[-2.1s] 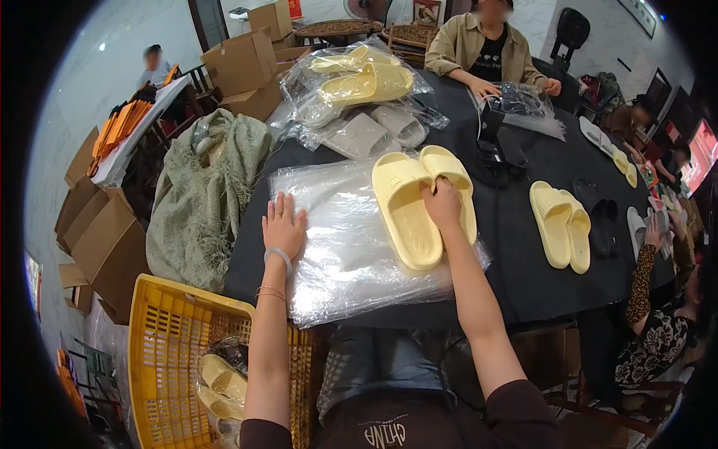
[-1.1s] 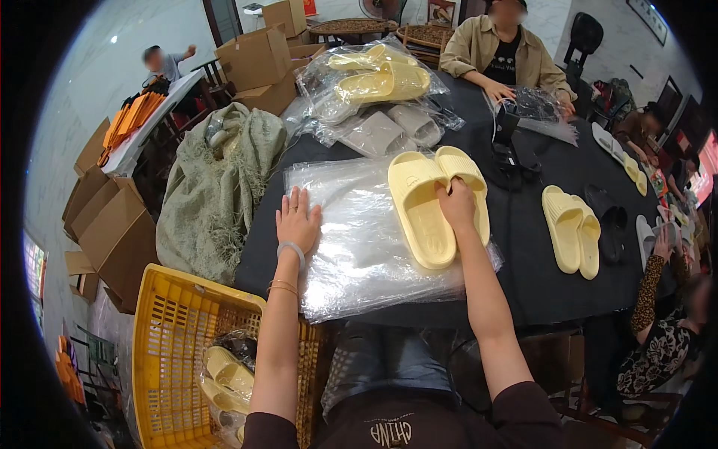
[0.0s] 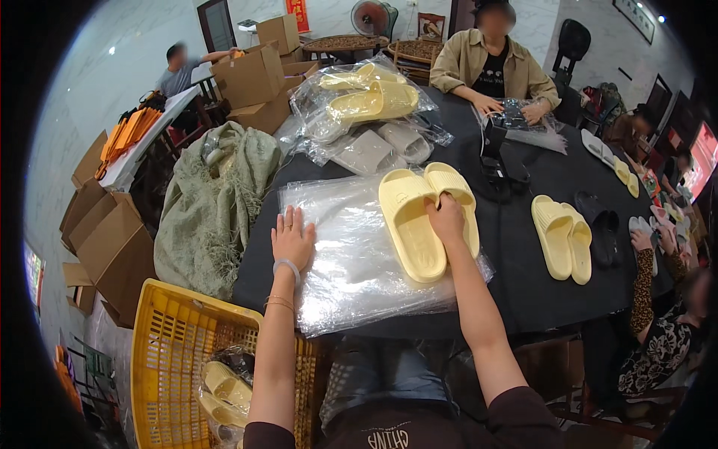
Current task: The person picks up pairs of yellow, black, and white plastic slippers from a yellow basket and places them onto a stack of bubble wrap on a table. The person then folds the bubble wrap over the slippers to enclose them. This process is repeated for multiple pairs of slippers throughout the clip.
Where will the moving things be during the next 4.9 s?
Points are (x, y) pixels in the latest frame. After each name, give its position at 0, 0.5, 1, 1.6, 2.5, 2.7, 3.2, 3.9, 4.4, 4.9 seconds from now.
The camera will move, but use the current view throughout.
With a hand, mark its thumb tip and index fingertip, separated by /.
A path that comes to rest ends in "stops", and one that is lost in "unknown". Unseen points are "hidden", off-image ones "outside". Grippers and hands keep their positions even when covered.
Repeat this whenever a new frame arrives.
pair of yellow slippers: (429, 220) (428, 218) (429, 219) (429, 217) (402, 248) (434, 244) (514, 254) (563, 233) (566, 239) (566, 239)
right hand: (428, 201)/(436, 198) (428, 201)/(436, 199) (428, 201)/(436, 199) (432, 199)/(439, 197) (402, 239)/(406, 226) (435, 229)/(442, 220) (521, 238)/(526, 234) (571, 221)/(580, 216) (464, 229)/(479, 215) (461, 240)/(473, 214)

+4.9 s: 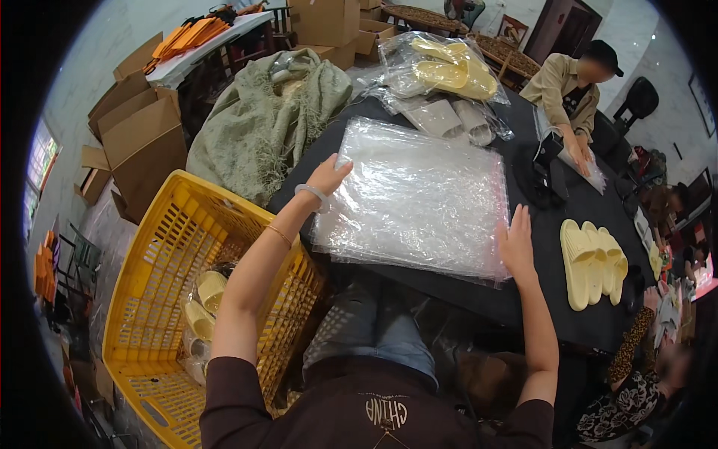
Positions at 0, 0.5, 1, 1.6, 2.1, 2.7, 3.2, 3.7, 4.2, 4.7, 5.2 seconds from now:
pair of yellow slippers: (204, 305) (204, 305) (225, 312) (231, 304) (219, 285) (192, 158) (430, 149) (423, 188) (426, 188) (426, 188) (432, 191)
clear plastic bag: (204, 303) (204, 303) (228, 314) (231, 305) (216, 290) (188, 164) (444, 156) (421, 198) (426, 194) (418, 195) (417, 195)
left hand: (352, 163)/(334, 154) (198, 244)/(196, 241) (199, 322)/(194, 323) (189, 300)/(196, 313) (173, 274)/(174, 273) (124, 80)/(136, 74) (349, 151)/(344, 147) (326, 211)/(318, 207) (351, 178)/(349, 158) (366, 198)/(356, 177) (368, 199)/(356, 179)
right hand: (500, 225)/(517, 207) (463, 222)/(466, 205) (466, 220)/(468, 202) (466, 222)/(469, 204) (459, 223)/(463, 204) (454, 224)/(461, 204) (495, 209)/(486, 199) (501, 209)/(507, 196) (518, 183)/(505, 198) (486, 192)/(479, 179) (444, 199)/(439, 190)

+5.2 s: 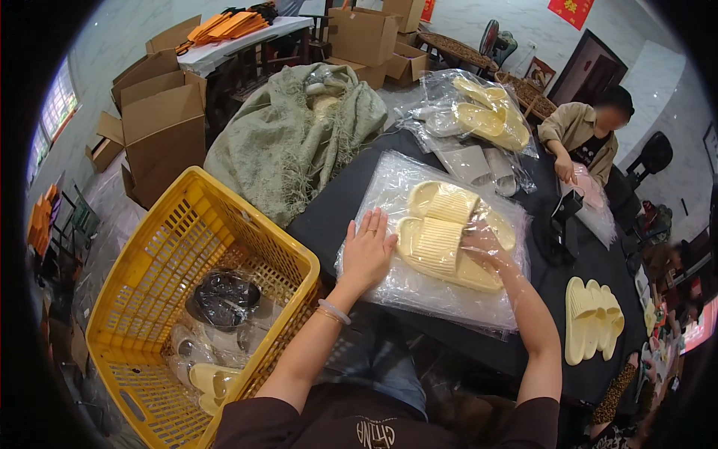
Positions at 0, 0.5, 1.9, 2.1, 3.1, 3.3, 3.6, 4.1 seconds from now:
pair of yellow slippers: (452, 236) (581, 258) (446, 240) (449, 241) (449, 240) (408, 217) (383, 218) (472, 238)
left hand: (392, 238)/(382, 214) (398, 239)/(385, 212) (394, 173)/(383, 171) (401, 165)/(392, 169) (390, 208)/(390, 188) (383, 220)/(392, 199) (372, 221)/(374, 201) (386, 207)/(386, 187)
right hand: (462, 244)/(457, 234) (593, 262)/(593, 251) (446, 222)/(457, 218) (446, 222)/(457, 219) (446, 218)/(454, 220) (410, 198)/(416, 204) (380, 200)/(388, 204) (472, 219)/(478, 228)

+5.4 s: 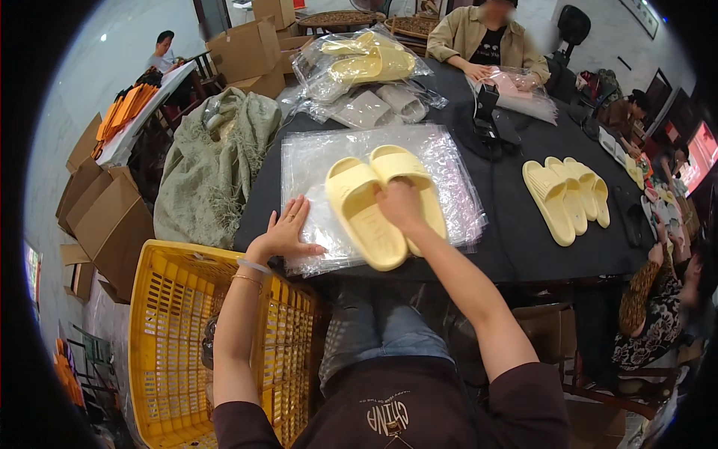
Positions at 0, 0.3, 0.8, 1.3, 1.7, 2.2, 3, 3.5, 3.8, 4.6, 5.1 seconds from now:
pair of yellow slippers: (385, 204) (435, 190) (502, 213) (537, 198) (536, 194) stops
right hand: (376, 188)/(389, 193) (431, 173)/(441, 178) (506, 197)/(512, 196) (536, 185)/(543, 189) (538, 185)/(549, 186) (464, 183)/(470, 178) (460, 176)/(466, 170) (451, 163)/(465, 179) (441, 166)/(463, 175) (442, 154)/(448, 177) (435, 168)/(453, 186)

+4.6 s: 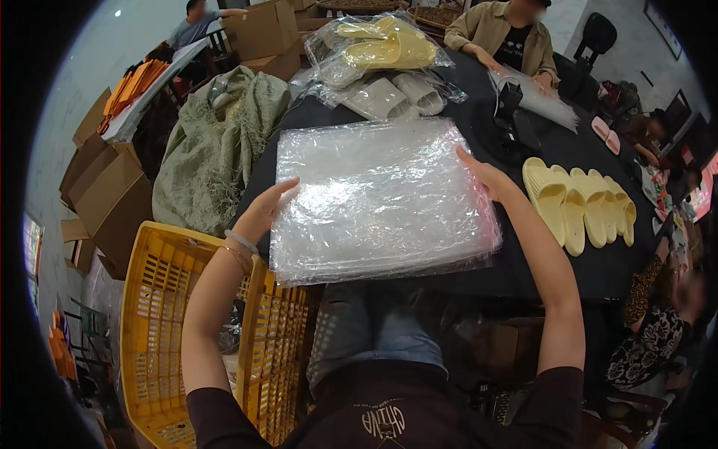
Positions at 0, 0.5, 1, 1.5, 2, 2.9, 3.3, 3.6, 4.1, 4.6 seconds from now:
stack of clear plastic bags: (381, 202) (375, 205) (373, 207) (372, 141) (378, 155) (387, 170) (386, 183) (382, 190) (377, 194) (377, 194)
left hand: (295, 182)/(299, 190) (292, 192)/(301, 200) (289, 195)/(297, 204) (277, 138)/(281, 137) (261, 153)/(270, 137) (308, 153)/(302, 166) (317, 167)/(299, 174) (311, 155)/(297, 141) (341, 146)/(329, 131) (341, 153)/(329, 137)
right hand: (457, 153)/(461, 178) (449, 168)/(465, 188) (448, 172)/(453, 188) (469, 139)/(468, 138) (490, 138)/(490, 126) (466, 156)/(467, 155) (456, 171)/(476, 150) (442, 145)/(444, 132) (400, 136)/(406, 123) (404, 144)/(413, 129)

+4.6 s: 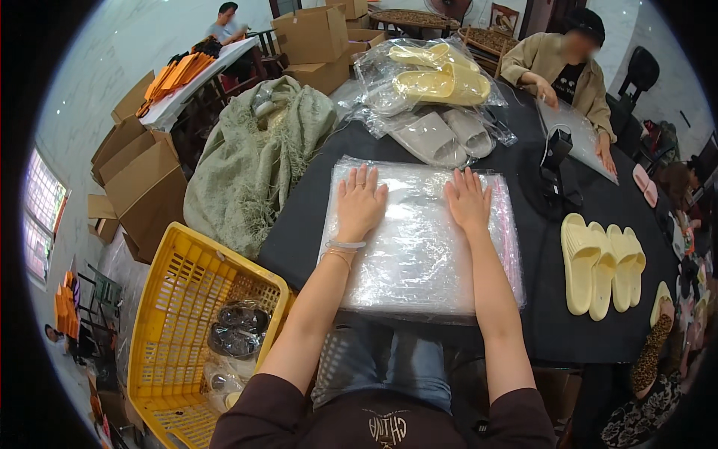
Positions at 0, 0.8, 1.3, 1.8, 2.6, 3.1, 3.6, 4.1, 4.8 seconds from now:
pair of black slippers: (238, 331) (238, 331) (238, 331) (237, 326) (155, 197) (408, 202) (407, 224) (407, 224) (416, 219)
clear plastic bag: (238, 329) (238, 329) (238, 329) (234, 328) (121, 256) (384, 208) (423, 223) (412, 234) (414, 232)
left hand: (383, 188)/(373, 169) (368, 186)/(369, 176) (209, 310)/(214, 313) (235, 336)/(238, 345) (131, 239)/(137, 237) (404, 239)/(408, 227) (346, 280)/(343, 257) (352, 277)/(332, 253) (354, 279)/(334, 256)
right hand: (449, 187)/(460, 171) (451, 185)/(462, 169) (469, 176)/(476, 162) (492, 165)/(496, 148) (478, 218)/(466, 197) (515, 222)/(516, 186) (517, 209)/(509, 214) (510, 211)/(501, 208) (423, 226)/(419, 203)

